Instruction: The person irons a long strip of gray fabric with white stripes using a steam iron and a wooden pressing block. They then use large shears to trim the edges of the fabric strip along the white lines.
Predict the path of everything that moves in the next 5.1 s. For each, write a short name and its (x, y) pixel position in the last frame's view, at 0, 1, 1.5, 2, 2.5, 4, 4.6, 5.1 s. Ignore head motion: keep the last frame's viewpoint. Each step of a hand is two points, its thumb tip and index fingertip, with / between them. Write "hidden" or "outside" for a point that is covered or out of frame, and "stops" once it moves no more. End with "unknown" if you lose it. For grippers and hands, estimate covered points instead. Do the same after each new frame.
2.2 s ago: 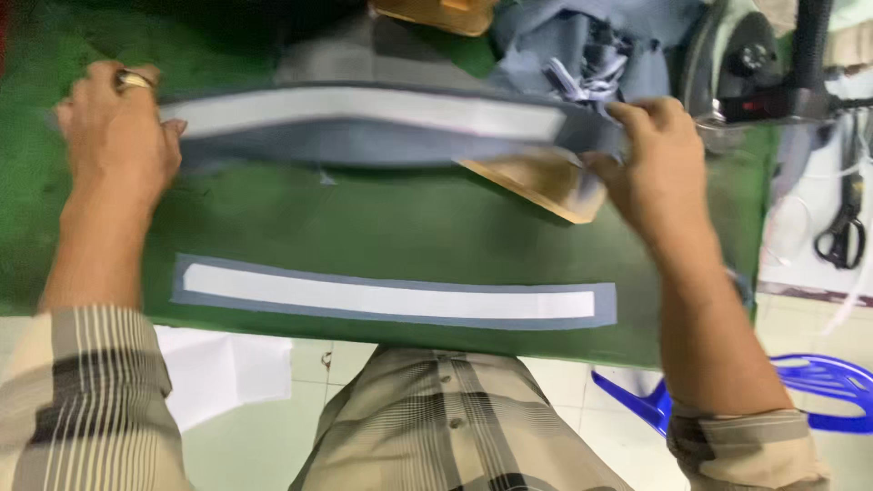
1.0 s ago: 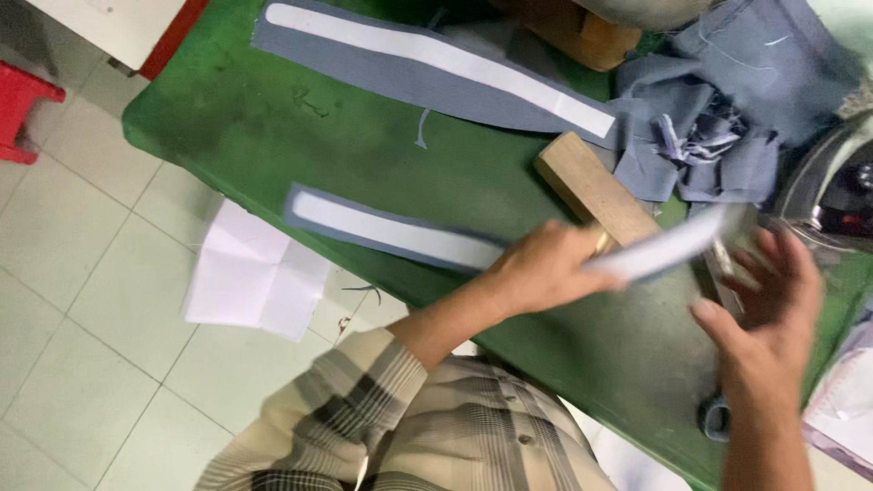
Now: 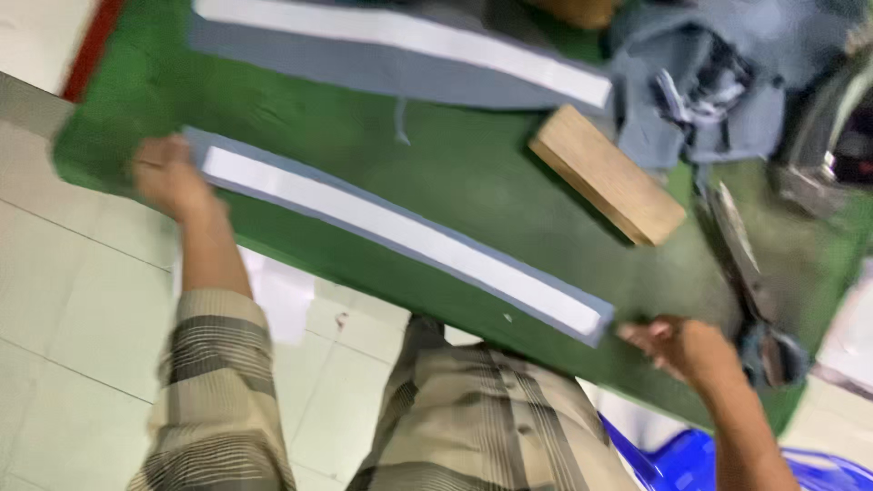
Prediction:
narrow gray fabric strip with white band: (402, 232) (440, 245) (440, 245) (440, 245) (440, 245) (440, 253) (434, 257) (427, 256)
large shears with blue handles: (754, 293) (782, 306) (765, 317) (743, 294) (743, 294) (687, 363) (683, 353) (692, 358)
left hand: (181, 140)/(160, 137) (607, 337)/(579, 294) (605, 328)/(596, 319) (611, 323)/(598, 318) (599, 333)/(590, 329) (587, 327)/(597, 327) (597, 326)/(598, 329) (597, 327)/(598, 329)
right hand: (626, 332)/(645, 344) (738, 368)/(770, 312) (760, 359)/(768, 337) (868, 161)/outside (797, 233)/outside (730, 410)/(723, 397) (729, 394)/(723, 382) (735, 397)/(739, 395)

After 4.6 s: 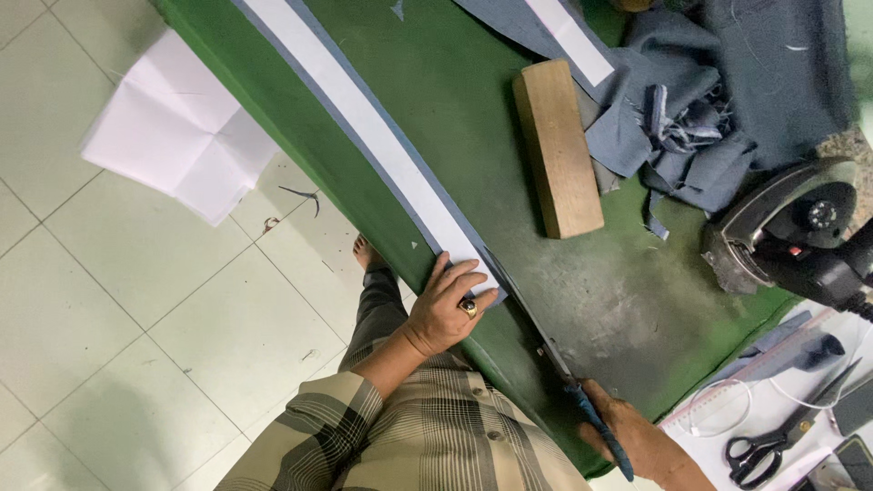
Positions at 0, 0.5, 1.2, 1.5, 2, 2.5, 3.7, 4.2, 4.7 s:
narrow gray fabric strip with white band: (366, 123) (359, 117) (336, 110) (328, 104) (311, 96) (284, 81) (340, 103) (324, 99) (325, 104)
large shears with blue handles: (557, 361) (559, 359) (530, 318) (525, 312) (500, 285) (480, 267) (475, 246) (471, 251) (465, 271)
left hand: (492, 293)/(491, 295) (491, 294)/(490, 296) (484, 296)/(486, 295) (478, 297)/(483, 295) (474, 298)/(477, 295) (456, 291)/(456, 280) (365, 149)/(345, 100) (369, 197)/(366, 193) (363, 180)/(358, 183)
right hand: (579, 424)/(579, 411) (581, 420)/(586, 421) (557, 381)/(561, 370) (558, 373)/(555, 367) (535, 349)/(530, 339) (513, 325)/(514, 315) (518, 314)/(517, 298) (517, 315)/(492, 304) (519, 340)/(487, 327)

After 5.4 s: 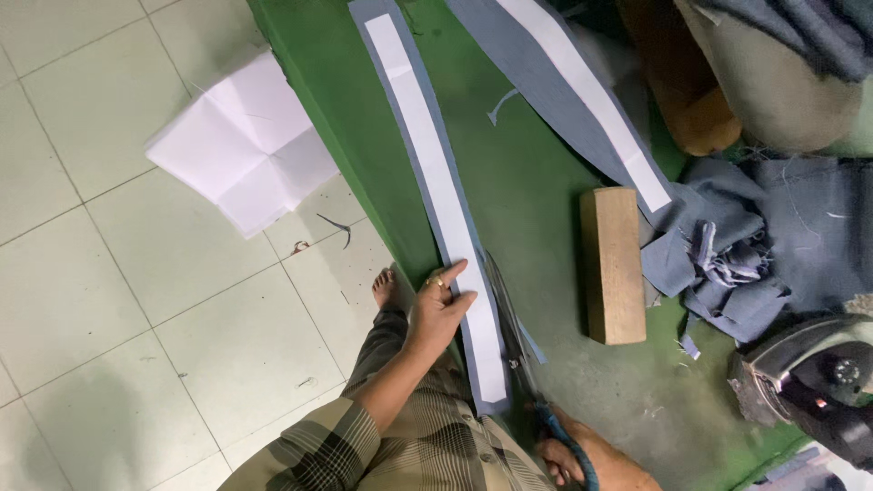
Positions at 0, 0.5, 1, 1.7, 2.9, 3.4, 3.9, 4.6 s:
large shears with blue handles: (525, 375) (508, 344) (507, 344) (500, 314) (480, 240) (477, 216) (472, 197) (459, 192)
left hand: (472, 292)/(464, 261) (472, 293)/(463, 260) (471, 294)/(462, 260) (466, 293)/(458, 261) (457, 291)/(455, 259) (455, 288)/(457, 258) (441, 280)/(449, 255) (387, 71)/(380, 33)
right hand: (540, 442)/(521, 406) (520, 418)/(526, 404) (510, 407)/(519, 407) (499, 382)/(506, 376) (478, 290)/(485, 292) (474, 264)/(475, 260) (478, 249)/(475, 250) (459, 241)/(471, 236)

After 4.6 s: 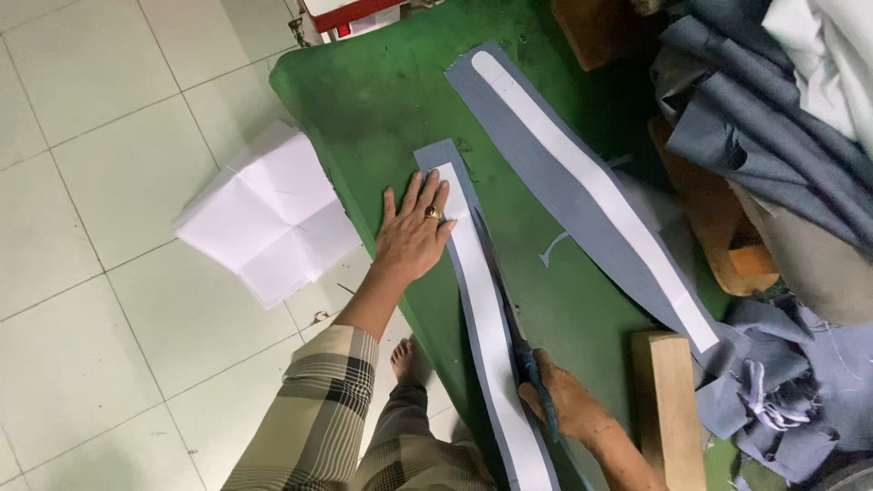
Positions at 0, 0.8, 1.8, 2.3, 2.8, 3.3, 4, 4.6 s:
narrow gray fabric strip with white band: (491, 334) (484, 329) (485, 308) (502, 340) (509, 335) (750, 399) (748, 303) (748, 303)
large shears with blue handles: (514, 327) (502, 300) (496, 245) (604, 444) outside outside stops
thin gray fabric trimmings: (523, 281) (523, 281) (523, 281) (523, 281) (523, 281) (523, 281) (523, 281) (585, 295)
left hand: (453, 222)/(445, 183) (451, 224)/(442, 185) (454, 222)/(445, 185) (435, 167)/(419, 152) (477, 210)/(457, 200) (796, 315)/(759, 298) (577, 238)/(568, 193) (547, 229)/(560, 219)
right hand: (521, 388)/(530, 378) (515, 357)/(511, 351) (505, 299)/(512, 286) outside/(625, 474) outside outside/(598, 467) (667, 468)/(712, 460) (522, 291)/(574, 269)

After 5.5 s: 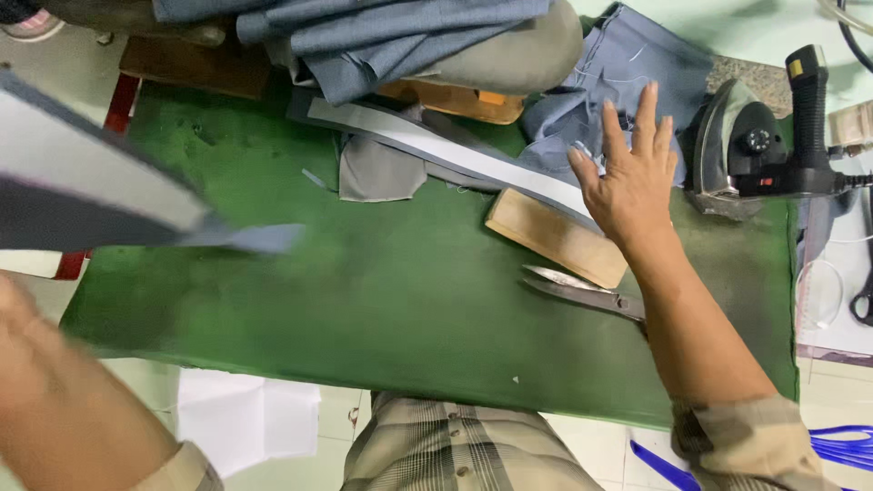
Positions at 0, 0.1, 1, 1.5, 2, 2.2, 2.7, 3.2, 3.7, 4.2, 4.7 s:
wide gray fabric strip with white band: (98, 180) (68, 180) (385, 366) (410, 362) (573, 332) (425, 340) (404, 310) (430, 320) (430, 320) (476, 331) (481, 333)
large shears with blue handles: (614, 301) (614, 301) (614, 301) (614, 301) (614, 301) (614, 301) (614, 301) (650, 280) (701, 323) (730, 424) (708, 414)
wooden pressing block: (555, 239) (555, 239) (562, 188) stops
right hand: (571, 155)/(605, 105) (562, 189)/(591, 137) (567, 246)/(594, 196) (572, 275)/(580, 269) (754, 329)/(766, 335) (679, 346)/(689, 343) (593, 358)/(603, 341) (687, 337)/(690, 289) (714, 357)/(712, 339) (799, 448)/(775, 431) (766, 427)/(735, 409)

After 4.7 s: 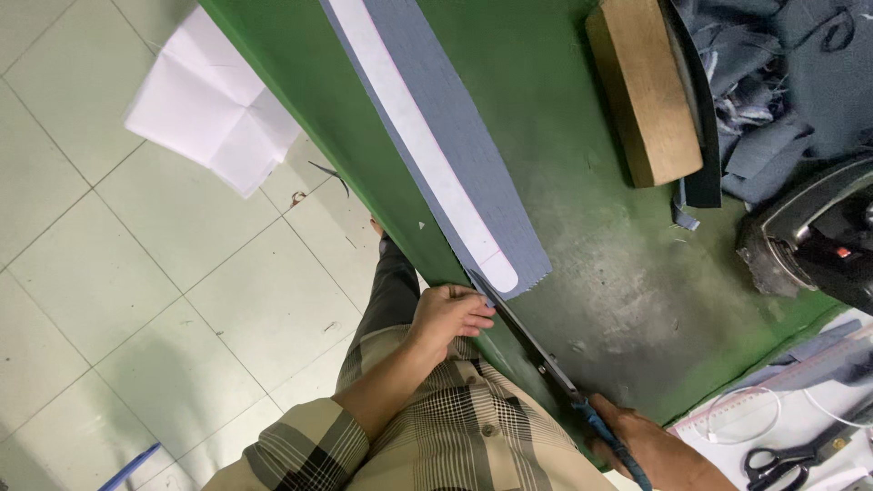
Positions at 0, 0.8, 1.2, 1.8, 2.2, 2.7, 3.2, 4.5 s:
wide gray fabric strip with white band: (436, 143) (432, 142) (428, 129) (407, 121) (402, 99) (386, 70) (380, 83) (386, 72)
large shears with blue handles: (557, 375) (525, 344) (494, 309) (462, 272) (442, 240) (418, 206) (396, 186) (377, 135)
left hand: (485, 296)/(487, 303) (477, 301)/(477, 306) (470, 305)/(473, 309) (462, 316)/(468, 321) (465, 315)/(469, 315) (461, 316)/(466, 317) (344, 228)/(349, 233) (347, 89)/(347, 87)
right hand: (591, 441)/(582, 412) (559, 412)/(562, 406) (525, 375)/(531, 374) (486, 340)/(491, 334) (471, 310)/(477, 307) (446, 271)/(457, 275) (427, 250)/(426, 245) (410, 218)/(414, 216)

